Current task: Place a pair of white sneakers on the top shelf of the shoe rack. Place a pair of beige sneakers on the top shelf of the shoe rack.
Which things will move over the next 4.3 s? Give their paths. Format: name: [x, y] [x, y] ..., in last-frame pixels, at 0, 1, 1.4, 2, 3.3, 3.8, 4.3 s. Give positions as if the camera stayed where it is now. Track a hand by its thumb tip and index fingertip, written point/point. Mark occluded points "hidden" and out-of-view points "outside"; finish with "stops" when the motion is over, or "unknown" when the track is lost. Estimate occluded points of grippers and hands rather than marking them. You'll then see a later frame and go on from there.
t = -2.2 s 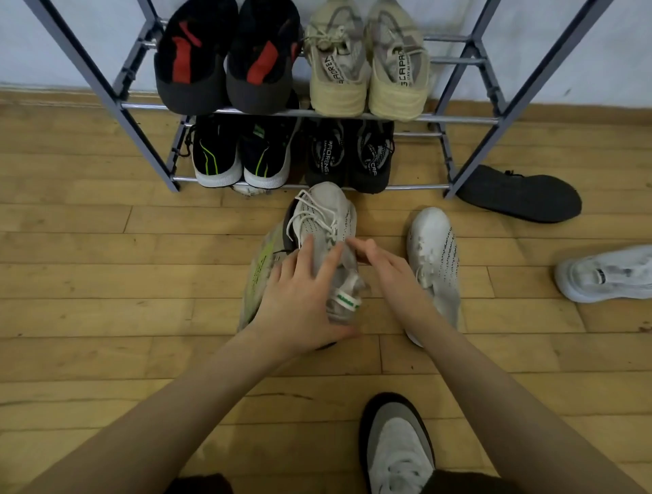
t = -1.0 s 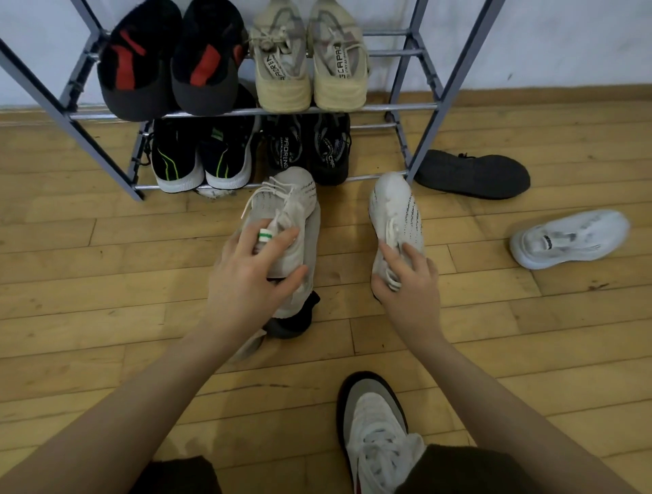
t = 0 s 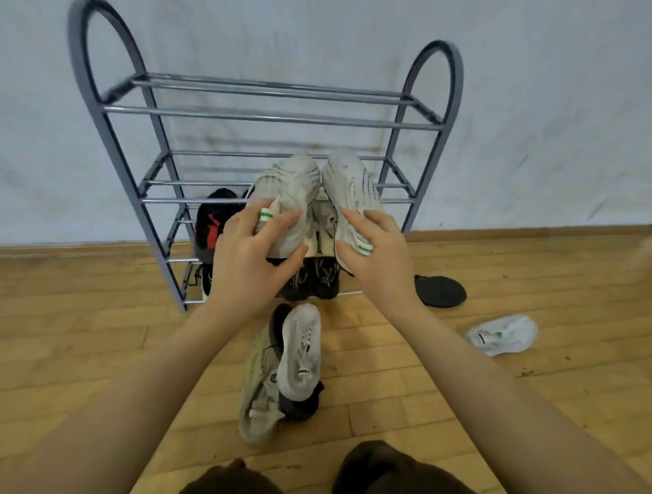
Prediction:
white sneaker with green stripes: [283, 207] [194, 162] [193, 154] [191, 156] [148, 194] hidden hidden
white sneaker with green stripes: [352, 204] [237, 155] [233, 151] [231, 152] hidden hidden hidden
left hand: [305, 245]/[296, 214] [221, 202]/[213, 170] [215, 189]/[212, 161] [211, 198]/[211, 173] outside outside outside
right hand: [340, 239]/[344, 207] [242, 188]/[248, 161] [235, 181]/[235, 159] [229, 188]/[231, 166] outside outside outside

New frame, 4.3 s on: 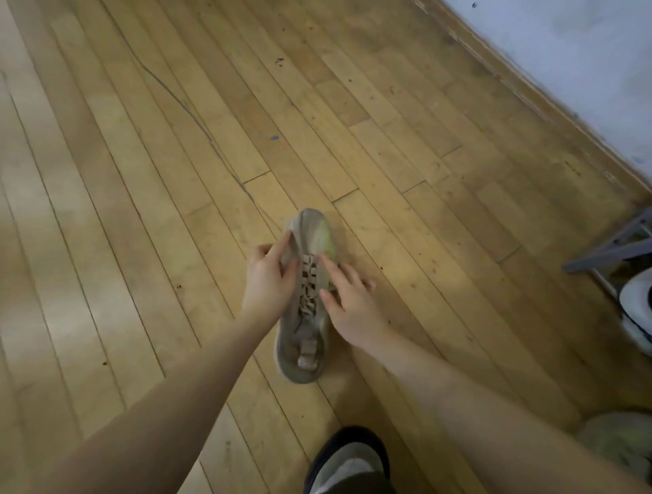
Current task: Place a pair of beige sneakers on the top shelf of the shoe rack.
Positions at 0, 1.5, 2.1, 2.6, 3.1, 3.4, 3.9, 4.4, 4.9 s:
beige sneaker with lime accent: [306, 295] outside outside outside stops
beige sneaker with lime accent: [554, 443] [554, 443] [554, 443] [554, 443] [554, 443] [554, 443] [546, 444] [617, 448] [649, 469]
left hand: [295, 252]/[287, 226] outside outside outside outside outside outside outside outside
right hand: [319, 284]/[320, 249] outside outside outside outside outside outside outside outside

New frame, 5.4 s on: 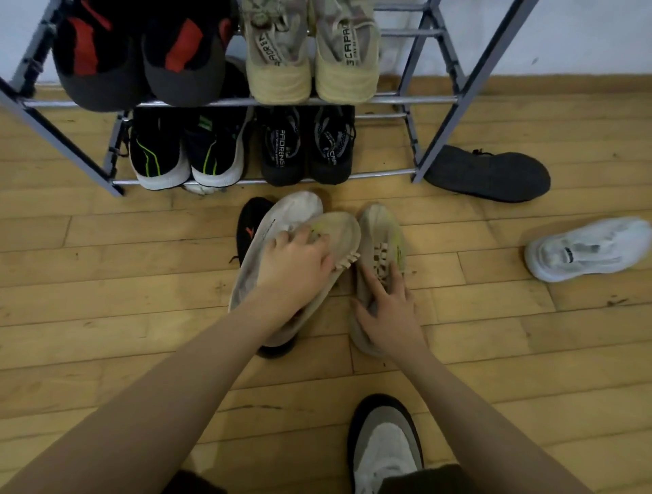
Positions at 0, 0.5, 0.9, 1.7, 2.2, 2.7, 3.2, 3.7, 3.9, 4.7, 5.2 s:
beige sneaker with lime accent: [380, 275] [380, 273] [428, 258] [431, 257] [475, 220] outside outside outside outside outside outside
beige sneaker with lime accent: [311, 273] [314, 269] [354, 229] [372, 243] [393, 208] outside outside outside outside outside outside
left hand: [331, 252]/[325, 233] [320, 333]/[332, 265] [362, 278]/[368, 238] [370, 300]/[380, 271] [392, 272]/[403, 240] [510, 116]/outside outside outside outside outside outside
right hand: [352, 298]/[365, 258] [352, 323]/[356, 283] [401, 297]/[402, 269] [400, 308]/[406, 280] [426, 269]/[440, 237] [564, 140]/[630, 25] unknown

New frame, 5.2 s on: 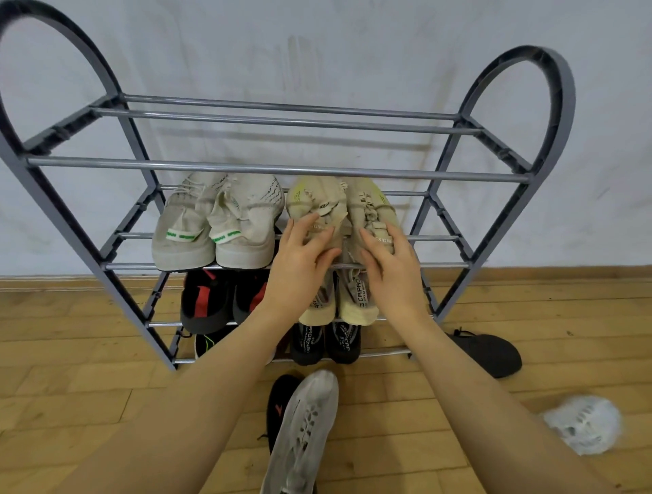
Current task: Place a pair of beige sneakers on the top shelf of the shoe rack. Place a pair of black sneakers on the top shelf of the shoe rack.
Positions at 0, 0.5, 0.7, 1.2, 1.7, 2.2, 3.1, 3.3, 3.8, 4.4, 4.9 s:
black sneaker with orange marks: [485, 352] [485, 352] [485, 352] [485, 352] [485, 352] [473, 351] [479, 411] [466, 426] [425, 462] [401, 424] [403, 431]
left hand: [333, 251]/[331, 229] [328, 261]/[326, 235] [331, 261]/[329, 233] [376, 313]/[375, 281] [452, 376]/[453, 357] [451, 376]/[444, 349] [453, 444]/[443, 395] [439, 460]/[424, 411] [396, 490]/[389, 459] [367, 472]/[355, 412] outside/[372, 450]
right hand: [365, 251]/[360, 231] [352, 248]/[349, 229] [352, 251]/[350, 231] [417, 309]/[417, 282] [473, 373]/[473, 354] [463, 361]/[468, 340] [457, 423]/[456, 390] [444, 442]/[442, 407] [411, 482]/[405, 451] [385, 425]/[400, 395] [398, 463]/[399, 434]

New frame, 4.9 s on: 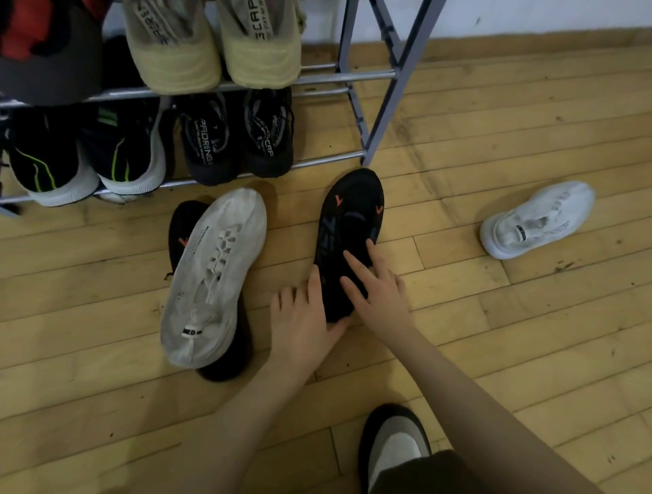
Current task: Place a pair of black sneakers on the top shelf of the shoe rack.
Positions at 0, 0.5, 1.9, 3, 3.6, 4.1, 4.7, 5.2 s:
white sneaker with black tongue label: [212, 277] [220, 265] [282, 278] stops
black sneaker with orange marks: [199, 290] [199, 290] [199, 290] [199, 290] [199, 290] [199, 290] [203, 288] [206, 268]
black sneaker with orange marks: [348, 242] [347, 238] [346, 245] [354, 228] [185, 251] [74, 327] [86, 327] [86, 313]
left hand: [352, 316]/[311, 269] [247, 288]/[213, 243] [303, 320]/[267, 270] [341, 228]/[323, 186] [179, 244]/[133, 187] [82, 305]/[37, 269] [179, 380]/[146, 322] [159, 366]/[154, 321]
right hand: [343, 276]/[345, 248] [277, 259]/[275, 233] [337, 279]/[350, 247] [354, 236]/[378, 197] [209, 247]/[216, 188] [110, 303]/[100, 256] [187, 364]/[181, 324] [194, 351]/[180, 309]

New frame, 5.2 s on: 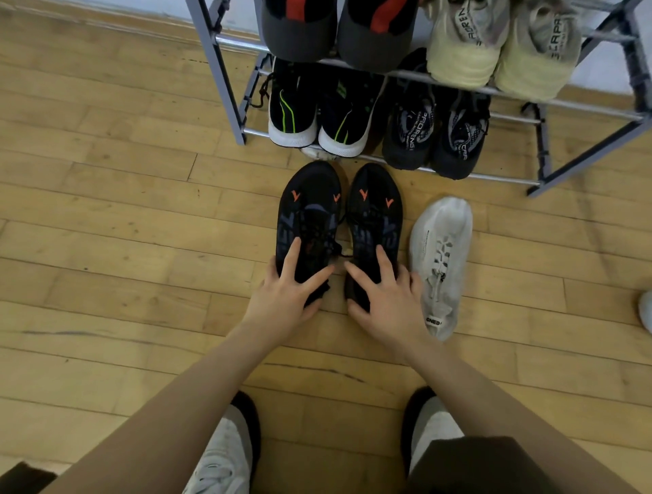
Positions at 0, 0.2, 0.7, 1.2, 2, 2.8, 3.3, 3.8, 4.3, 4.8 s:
black sneaker with orange marks: [373, 234] [373, 237] [360, 230] [283, 168] hidden hidden hidden hidden hidden hidden
black sneaker with orange marks: [309, 232] [309, 232] [287, 232] [145, 188] hidden hidden hidden hidden hidden hidden
left hand: [322, 297]/[333, 260] [327, 301]/[331, 260] [308, 288]/[309, 253] [221, 241]/[204, 194] unknown
right hand: [348, 298]/[348, 260] [343, 301]/[349, 258] [336, 296]/[339, 256] [269, 251]/[261, 190] unknown

